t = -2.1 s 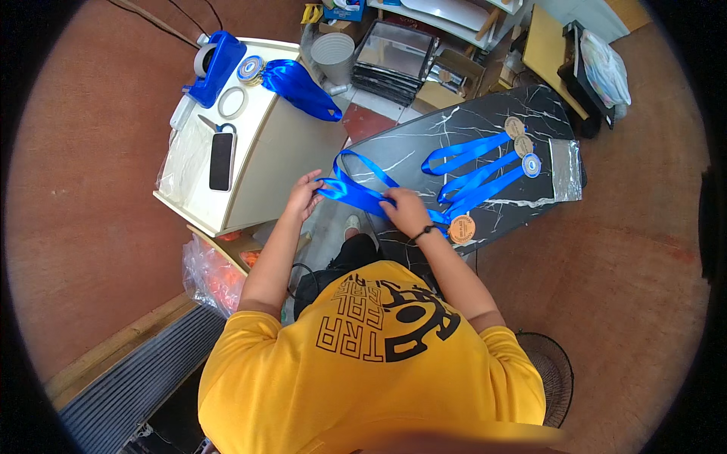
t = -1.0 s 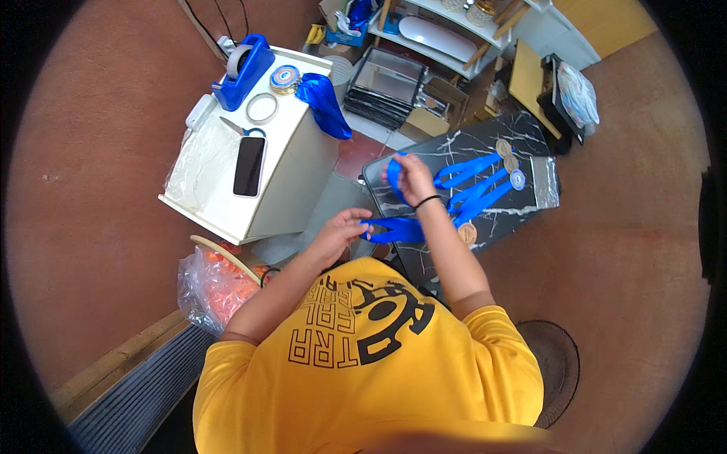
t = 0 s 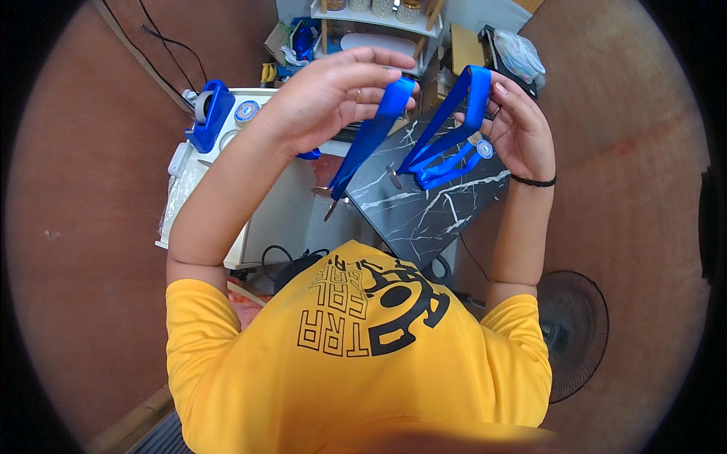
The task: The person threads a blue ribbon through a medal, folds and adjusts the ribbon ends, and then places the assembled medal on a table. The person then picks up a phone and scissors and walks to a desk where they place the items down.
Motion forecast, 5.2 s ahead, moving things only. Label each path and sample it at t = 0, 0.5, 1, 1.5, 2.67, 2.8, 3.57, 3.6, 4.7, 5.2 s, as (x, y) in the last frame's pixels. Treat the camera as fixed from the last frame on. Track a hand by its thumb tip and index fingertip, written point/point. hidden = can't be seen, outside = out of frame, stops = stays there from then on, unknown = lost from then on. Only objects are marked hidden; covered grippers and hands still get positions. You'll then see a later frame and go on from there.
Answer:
bunch of medals on blue ribbons: (363, 145) (336, 99) (375, 89) (390, 117) (349, 163) (349, 165) (351, 156) (352, 156) (385, 179) (376, 157)
bronze medal on blue ribbon: (437, 127) (407, 142) (426, 148) (443, 127) (418, 164) (415, 164) (454, 165) (454, 165) (406, 177) (418, 165)
left hand: (394, 67)/(407, 64) outside outside outside (426, 51)/(421, 63) (425, 67)/(416, 49) (394, 47)/(394, 34) (391, 45)/(391, 34) (406, 8)/(442, 78) (380, 13)/(413, 60)
right hand: (501, 83)/(477, 73) (469, 75)/(438, 62) (424, 48)/(428, 63) (439, 8)/(427, 8) (415, 71)/(393, 70) (422, 79)/(399, 78) (449, 48)/(412, 41) (459, 41)/(419, 36) (435, 92)/(402, 52) (469, 98)/(419, 56)

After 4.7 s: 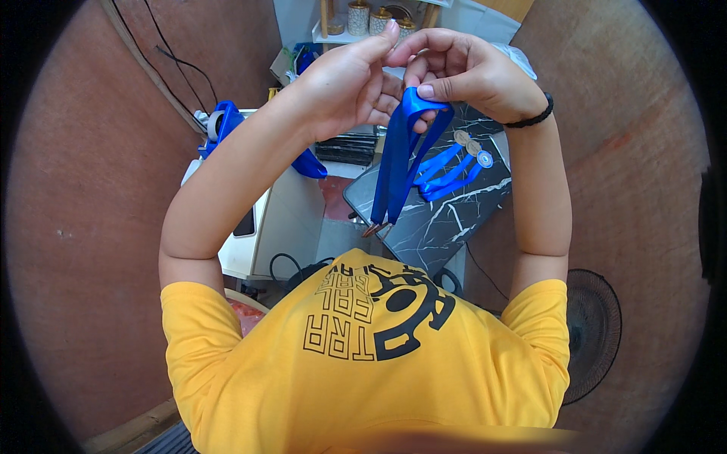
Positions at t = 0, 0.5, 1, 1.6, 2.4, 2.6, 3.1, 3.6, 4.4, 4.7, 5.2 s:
bunch of medals on blue ribbons: (386, 170) (378, 155) (356, 148) (365, 164) (380, 179) (379, 180) (377, 184) (376, 187) (369, 177) (371, 152) (375, 149)
bronze medal on blue ribbon: (404, 165) (414, 153) (425, 167) (447, 154) (435, 134) (437, 132) (433, 149) (405, 168) (412, 146) (431, 134) (417, 143)
left hand: (394, 23)/(429, 80) (374, 29)/(405, 69) (348, 28)/(373, 57) (357, 38)/(385, 68) (419, 77)/(431, 89) (409, 75)/(423, 92) (421, 101)/(425, 96) (423, 130)/(410, 122) (405, 110)/(394, 100) (383, 58)/(389, 57) (384, 60)/(392, 60)
right hand: (423, 89)/(393, 60) (451, 91)/(407, 61) (459, 126)/(428, 107) (478, 90)/(461, 82) (463, 30)/(455, 10) (473, 39)/(467, 15) (450, 80)/(437, 65) (447, 107)/(435, 75) (450, 96)/(431, 97) (469, 120)/(457, 66) (422, 125)/(439, 81)

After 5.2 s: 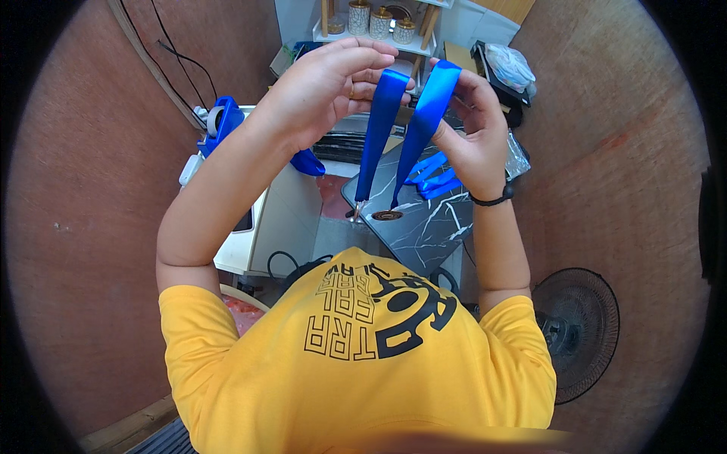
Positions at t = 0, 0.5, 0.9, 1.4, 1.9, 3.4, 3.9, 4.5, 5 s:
bunch of medals on blue ribbons: (376, 138) (373, 154) (371, 159) (378, 137) (363, 136) (360, 166) (350, 165) (353, 157) (382, 174)
bronze medal on blue ribbon: (418, 134) (386, 145) (385, 150) hidden hidden hidden hidden hidden hidden
blue-faced medal on blue ribbon: (445, 188) (445, 188) (445, 188) (445, 188) (445, 188) (488, 163) (501, 139) (458, 162) (404, 170)
left hand: (387, 51)/(395, 53) (385, 62)/(399, 65) (387, 67)/(398, 68) (391, 52)/(400, 55) (385, 32)/(399, 38) (316, 125)/(320, 120) (316, 90)/(328, 93) (332, 44)/(357, 56) (382, 37)/(410, 77)
right hand: (423, 116)/(440, 74) (387, 128)/(406, 89) (387, 128)/(399, 94) (408, 142)/(407, 124) (340, 222)/(355, 182) (453, 181)/(456, 187) (539, 78)/(536, 78) (520, 91)/(485, 90) (412, 95)/(387, 100)

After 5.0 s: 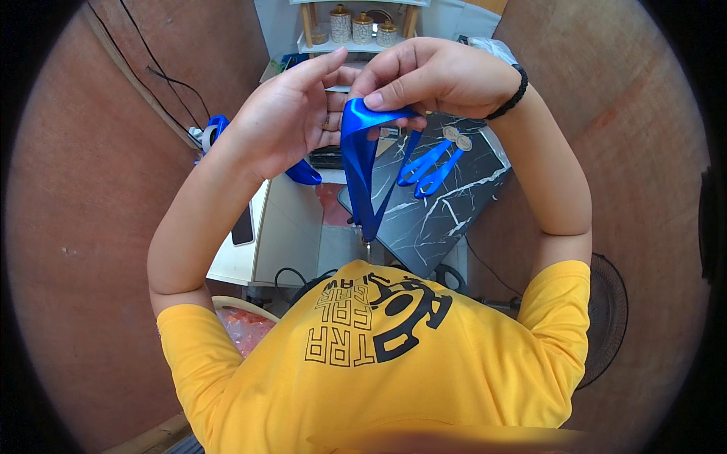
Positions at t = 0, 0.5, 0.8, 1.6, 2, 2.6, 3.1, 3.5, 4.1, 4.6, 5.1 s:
bunch of medals on blue ribbons: (354, 176) (358, 179) (359, 176) (346, 170) (356, 168) (359, 200) (356, 210) (364, 207) (368, 193) (356, 172) (362, 163)
bronze medal on blue ribbon: (441, 171) (441, 171) (441, 171) (460, 141) (448, 151) (390, 186) (368, 190) (379, 197) (377, 183) (379, 172) hidden
left hand: (338, 49)/(371, 82) (349, 60)/(376, 99) (358, 119)/(357, 98) (326, 119)/(331, 112) (337, 96)/(349, 96) (349, 74)/(381, 102) (350, 76)/(388, 120) (355, 77)/(388, 122) (366, 81)/(388, 100) (347, 75)/(357, 65) (348, 69)/(361, 61)
right hand: (368, 100)/(349, 108) (367, 111)/(366, 107) (409, 112)/(400, 102) (451, 134)/(455, 134) (475, 96)/(470, 104) (374, 153)/(364, 163) (374, 157)/(356, 159) (376, 142)/(366, 130) (400, 122)/(394, 120) (393, 192)/(381, 199) (389, 222)/(391, 212)

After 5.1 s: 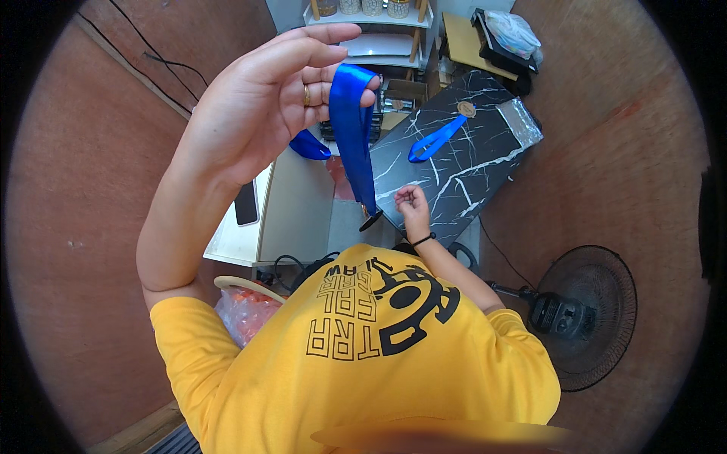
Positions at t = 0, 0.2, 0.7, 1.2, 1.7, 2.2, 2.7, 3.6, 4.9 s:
bunch of medals on blue ribbons: (354, 150) (352, 148) (344, 148) (351, 147) (344, 146) (332, 144) (324, 134) (336, 132) (339, 123)
left hand: (330, 43)/(353, 32) (329, 42)/(354, 34) (310, 33)/(334, 28) (328, 27)/(356, 28) (314, 22)/(342, 24) (249, 0)/(300, 8) outside/(288, 4) outside outside
right hand: (397, 201)/(400, 191) (372, 225)/(377, 205) (371, 220)/(373, 214) (376, 202)/(378, 194) (362, 232)/(357, 198) (385, 230)/(374, 217) (383, 221)/(369, 208) (377, 204)/(372, 188) (367, 223)/(390, 203)

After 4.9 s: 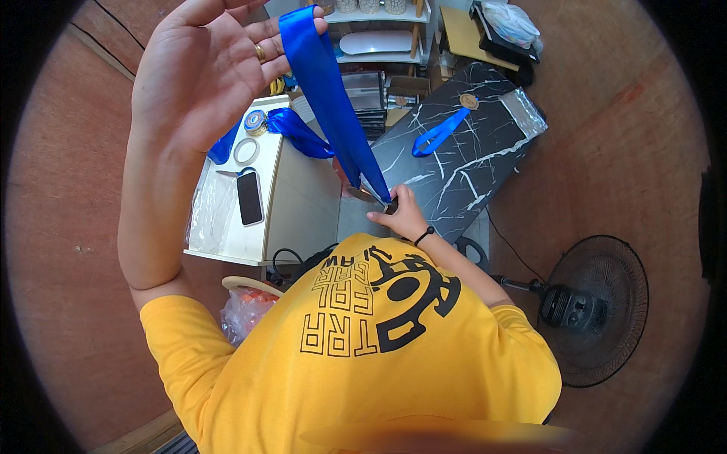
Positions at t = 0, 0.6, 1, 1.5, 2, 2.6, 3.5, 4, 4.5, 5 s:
bunch of medals on blue ribbons: (335, 113) (366, 108) (324, 134) (276, 176) (255, 182) (261, 184) (337, 145) (305, 125) (301, 109) (303, 137)
bronze medal on blue ribbon: (444, 129) (444, 129) (444, 129) (444, 129) (444, 129) (444, 129) (449, 119) (441, 84) (315, 117) (292, 127)
left hand: outside outside (280, 16)/(298, 4) (173, 75)/(197, 57) (98, 111)/(131, 78) (139, 102)/(181, 62) (302, 113)/(308, 103) (281, 42)/(298, 54) (273, 10)/(294, 23) (263, 11)/(306, 36)
right hand: (372, 215)/(394, 194) (378, 214)/(393, 185) (395, 222)/(397, 206) (402, 231)/(401, 221) (393, 231)/(390, 221) (325, 251)/(311, 200) (407, 153)/(414, 148) (455, 33)/(452, 42) (334, 18)/(316, 45) (274, 58)/(280, 73)

